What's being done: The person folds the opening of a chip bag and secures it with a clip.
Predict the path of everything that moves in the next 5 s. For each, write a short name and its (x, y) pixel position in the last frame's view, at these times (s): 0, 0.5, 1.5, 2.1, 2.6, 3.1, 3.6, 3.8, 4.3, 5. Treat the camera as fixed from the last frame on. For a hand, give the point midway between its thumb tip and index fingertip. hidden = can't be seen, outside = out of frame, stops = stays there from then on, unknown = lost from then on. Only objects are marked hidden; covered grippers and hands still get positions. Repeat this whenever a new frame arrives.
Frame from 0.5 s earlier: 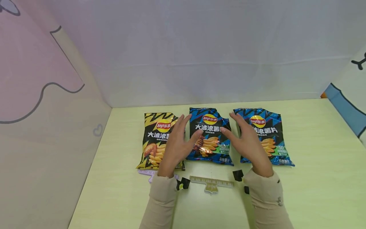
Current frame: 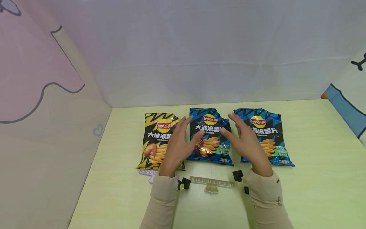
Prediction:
left hand: (197, 122) (195, 124) (198, 127) (199, 128) stops

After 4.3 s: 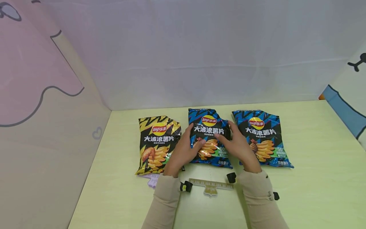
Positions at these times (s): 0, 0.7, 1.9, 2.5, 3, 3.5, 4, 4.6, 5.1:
blue Lay's chip bag: (209, 138) (209, 135) (208, 135) (206, 135) (200, 137) (194, 144) (193, 147) stops
left hand: (198, 132) (197, 130) (192, 126) (188, 124) (179, 113) (185, 115) (181, 118) (182, 121) (181, 122)
right hand: (222, 126) (226, 123) (230, 124) (229, 124) (223, 126) (211, 130) stops

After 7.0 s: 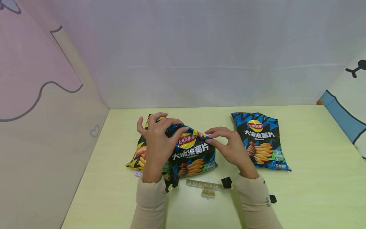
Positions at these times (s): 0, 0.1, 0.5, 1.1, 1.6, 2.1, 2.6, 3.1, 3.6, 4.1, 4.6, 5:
white bag clip with ruler markings: (208, 186) (208, 186) (208, 186) (208, 186) (208, 186) (208, 186) (208, 186) (207, 186) (211, 185) (211, 181) (211, 177) (209, 176)
right hand: (206, 140) (207, 140) (206, 141) (203, 137) (208, 142) (205, 170) (205, 196) (206, 193) (213, 191) (211, 179) stops

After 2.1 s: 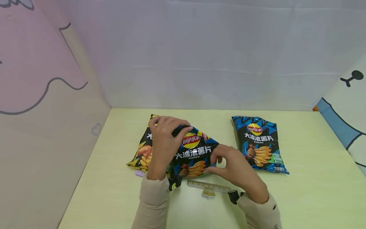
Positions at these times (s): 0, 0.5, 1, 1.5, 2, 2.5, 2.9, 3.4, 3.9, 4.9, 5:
white bag clip with ruler markings: (209, 188) (209, 188) (208, 186) (212, 185) (212, 181) (211, 177) (211, 176) (210, 162) (214, 147) (212, 137) (212, 136)
right hand: (208, 170) (206, 196) (207, 193) (214, 191) (212, 179) (212, 180) (210, 179) (211, 166) (218, 152) (219, 141) (218, 140)

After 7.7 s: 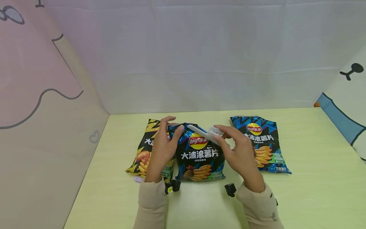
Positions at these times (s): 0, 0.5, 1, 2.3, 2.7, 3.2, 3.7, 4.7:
blue Lay's chip bag: (199, 153) (203, 151) (204, 151) (206, 150) (205, 149) (205, 148) (207, 147) (209, 148)
white bag clip with ruler markings: (210, 134) (212, 131) stops
left hand: (178, 122) (179, 128) (181, 130) (186, 130) (186, 129) (188, 131) stops
right hand: (214, 133) (218, 130) (219, 129) (221, 128) (220, 129) (219, 131) (218, 132) (214, 131)

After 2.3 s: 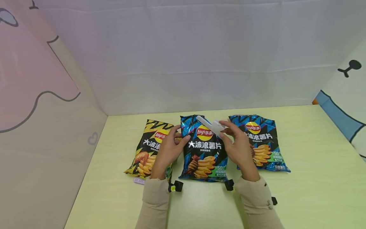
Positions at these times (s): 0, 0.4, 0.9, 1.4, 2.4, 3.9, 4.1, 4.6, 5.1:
left hand: (184, 130) (184, 130) (186, 131) (190, 133) (189, 132) (138, 136) (136, 138) (139, 143) (146, 143)
right hand: (219, 128) (219, 129) (217, 130) (217, 131) (213, 131) (171, 143) (168, 147) (169, 149) (175, 148)

